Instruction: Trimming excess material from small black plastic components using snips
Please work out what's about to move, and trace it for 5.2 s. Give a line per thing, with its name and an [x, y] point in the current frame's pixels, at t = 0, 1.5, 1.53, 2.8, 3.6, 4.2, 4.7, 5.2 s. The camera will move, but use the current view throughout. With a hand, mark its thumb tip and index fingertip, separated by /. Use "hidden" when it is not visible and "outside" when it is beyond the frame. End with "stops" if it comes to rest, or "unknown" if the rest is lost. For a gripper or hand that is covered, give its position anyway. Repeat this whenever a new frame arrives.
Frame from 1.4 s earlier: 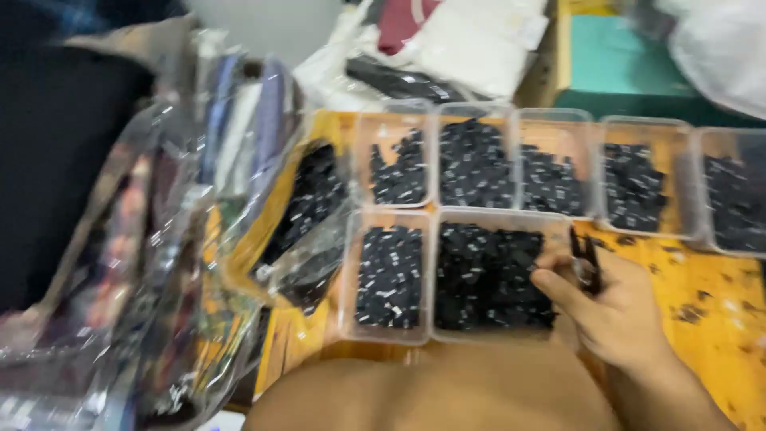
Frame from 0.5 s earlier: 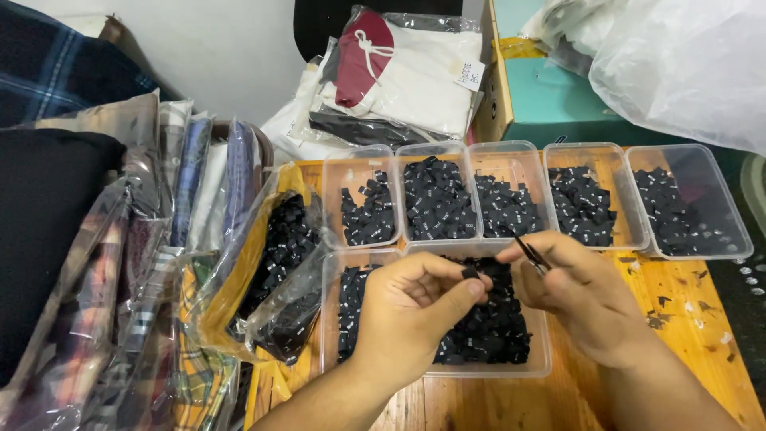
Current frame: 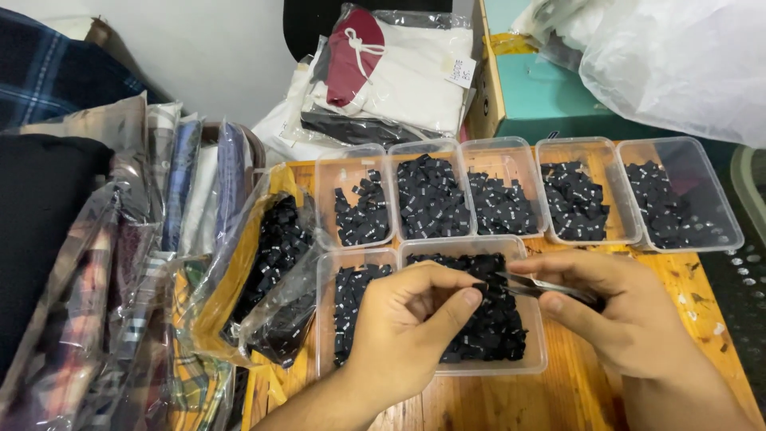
black thread snips: [551, 289] [511, 328] stops
small black size label: [481, 287] [467, 309] [467, 309] [468, 315] stops
left hand: [477, 294]/[482, 285] [455, 309]/[458, 307] [454, 309]/[458, 307] [460, 316]/[460, 312] [462, 316]/[461, 314] [463, 319]/[462, 319] stops
right hand: [542, 297]/[522, 274] [492, 342]/[487, 318] stops

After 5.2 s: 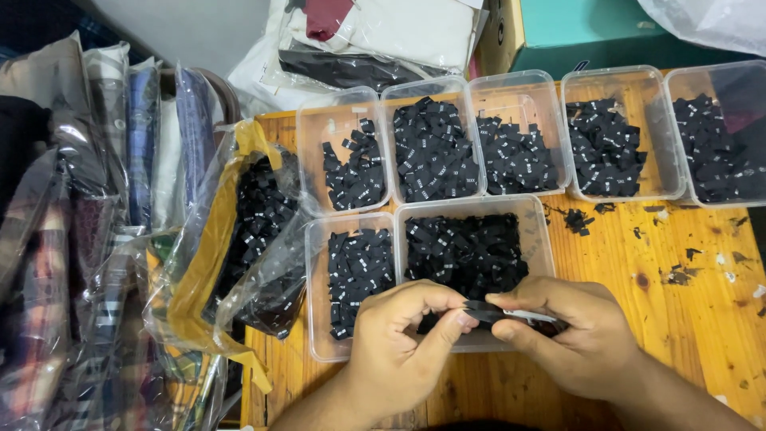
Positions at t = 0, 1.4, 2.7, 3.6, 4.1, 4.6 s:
black thread snips: [522, 316] [521, 317] [533, 293] [530, 290] [531, 297] [534, 289]
left hand: [465, 310]/[467, 312] [465, 314]/[463, 316] [438, 288]/[448, 306] [460, 306]/[438, 281] [480, 323]/[495, 306] [466, 306]/[465, 299]
right hand: [498, 331]/[494, 303] [494, 332]/[493, 305] [488, 319]/[498, 319] [487, 322]/[485, 311] [485, 320]/[493, 318] [492, 315]/[489, 304]

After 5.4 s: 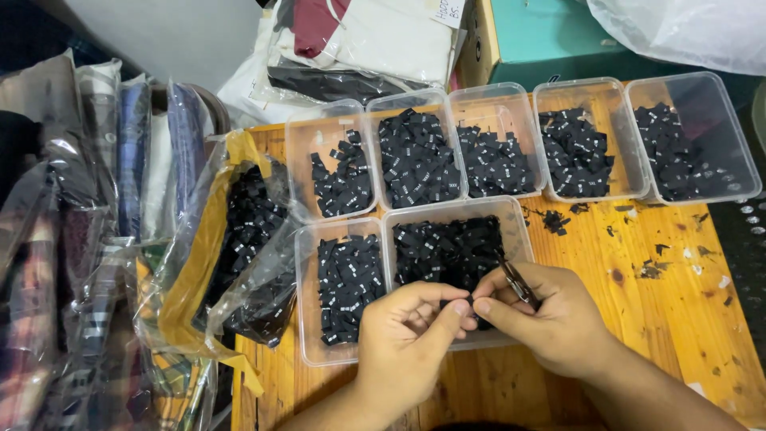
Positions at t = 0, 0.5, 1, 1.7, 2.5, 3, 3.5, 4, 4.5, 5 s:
black thread snips: [517, 283] [512, 277] [480, 290] [476, 306] [473, 304] [471, 304] [473, 300] [469, 302] stops
small black size label: [470, 303] [465, 298] [454, 289] [452, 296] [449, 295] [448, 296] [450, 293] [449, 295] [450, 298] [448, 301]
left hand: [463, 305]/[466, 298] [458, 304]/[458, 296] [441, 295]/[443, 284] [443, 303]/[447, 296] [442, 304]/[444, 298] [441, 302]/[443, 300] [442, 302]/[444, 298] [440, 304]/[443, 299] [444, 306]/[444, 302] [442, 308]/[443, 305]
right hand: [478, 307]/[481, 305] [487, 296]/[481, 301] [489, 309]/[470, 294] [478, 320]/[463, 314] [474, 319]/[459, 314] [472, 319]/[458, 313] [478, 312]/[464, 312] [473, 317]/[458, 316] stops

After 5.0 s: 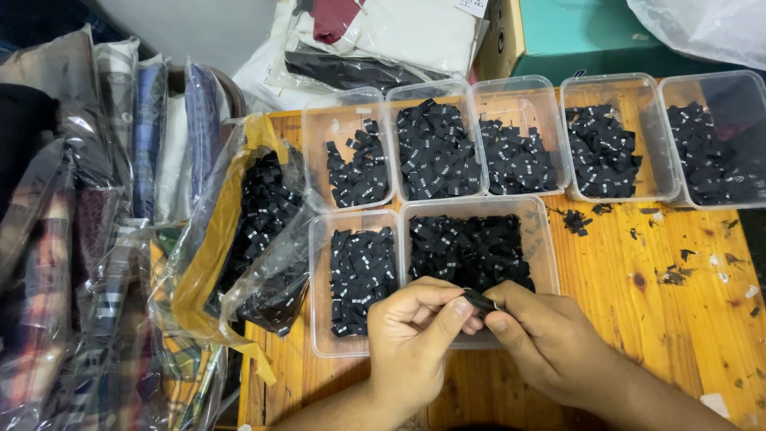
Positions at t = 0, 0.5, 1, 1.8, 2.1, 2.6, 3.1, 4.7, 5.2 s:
black thread snips: [490, 305] [491, 307] [492, 309] [515, 286] [534, 291] [555, 266] [698, 185] [578, 216] [558, 254]
small black size label: [472, 298] [472, 300] [473, 302] [470, 288] [487, 291] hidden hidden hidden hidden
left hand: [464, 305]/[466, 302] [465, 307]/[466, 302] [463, 307]/[465, 304] [459, 297]/[468, 280] [471, 300]/[484, 278] [439, 289]/[463, 299] [452, 334]/[457, 334] [528, 356]/[520, 368] [321, 307]/[332, 294]
right hand: [494, 319]/[477, 320] [493, 322]/[479, 322] [492, 322]/[482, 328] [513, 303]/[494, 302] [500, 304]/[495, 293] [519, 277]/[520, 285] [662, 175]/[653, 185] [560, 217]/[561, 202] [546, 261]/[527, 240]

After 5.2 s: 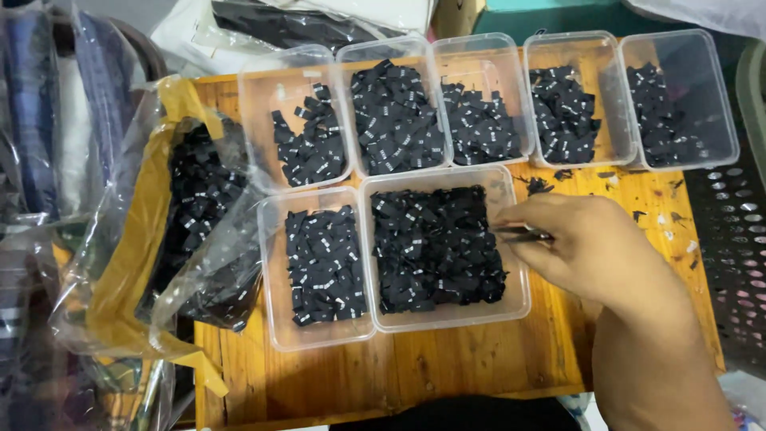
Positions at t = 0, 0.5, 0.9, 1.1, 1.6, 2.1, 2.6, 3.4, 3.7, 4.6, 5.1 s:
black thread snips: [527, 235] [495, 262] [547, 250] [535, 247] [544, 249] [585, 229] [543, 266] [507, 243] [432, 309] [397, 287] [491, 224]
small black size label: hidden hidden [483, 259] [459, 255] [426, 246] [406, 241] [448, 266] hidden hidden hidden hidden
right hand: [515, 243]/[494, 222] [509, 270]/[520, 269] [498, 261]/[493, 261] [479, 263]/[474, 265] [488, 256]/[481, 240] [537, 219]/[537, 211] [487, 271]/[481, 255] [473, 252]/[480, 240] [440, 311]/[403, 286] [410, 293]/[380, 274] [441, 239]/[439, 237]

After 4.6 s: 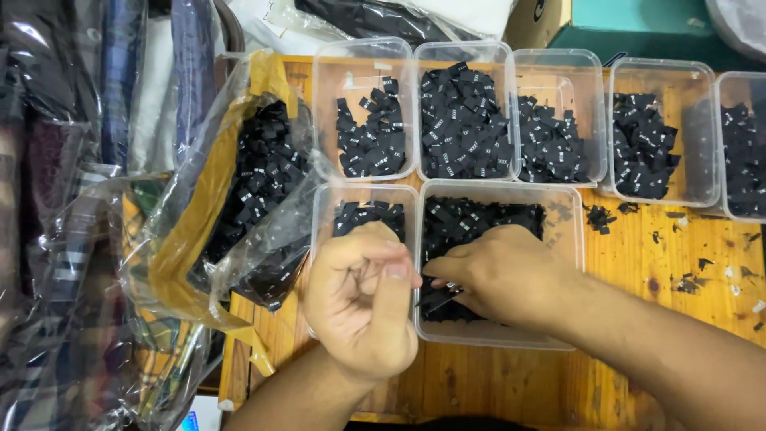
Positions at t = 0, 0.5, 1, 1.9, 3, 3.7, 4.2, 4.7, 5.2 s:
black thread snips: [445, 291] [570, 243] [598, 244] [586, 264] [555, 291] [555, 294] [556, 294] [571, 292] [557, 244]
small black size label: hidden [495, 251] [514, 255] [510, 275] [510, 278] [510, 284] [512, 285] [521, 283] [529, 242]
left hand: [394, 259]/[395, 255] [480, 269]/[484, 246] [499, 276]/[504, 253] [504, 283]/[509, 261] [490, 278]/[493, 278] [493, 283]/[490, 279] [494, 284]/[494, 280] [499, 284]/[502, 284] [485, 279]/[510, 253]
right hand: [457, 299]/[430, 275] [511, 250]/[509, 248] [532, 252]/[533, 251] [526, 272]/[520, 261] [532, 305]/[523, 272] [527, 305]/[524, 273] [526, 305]/[524, 273] [540, 298]/[534, 270] [563, 257]/[547, 236]

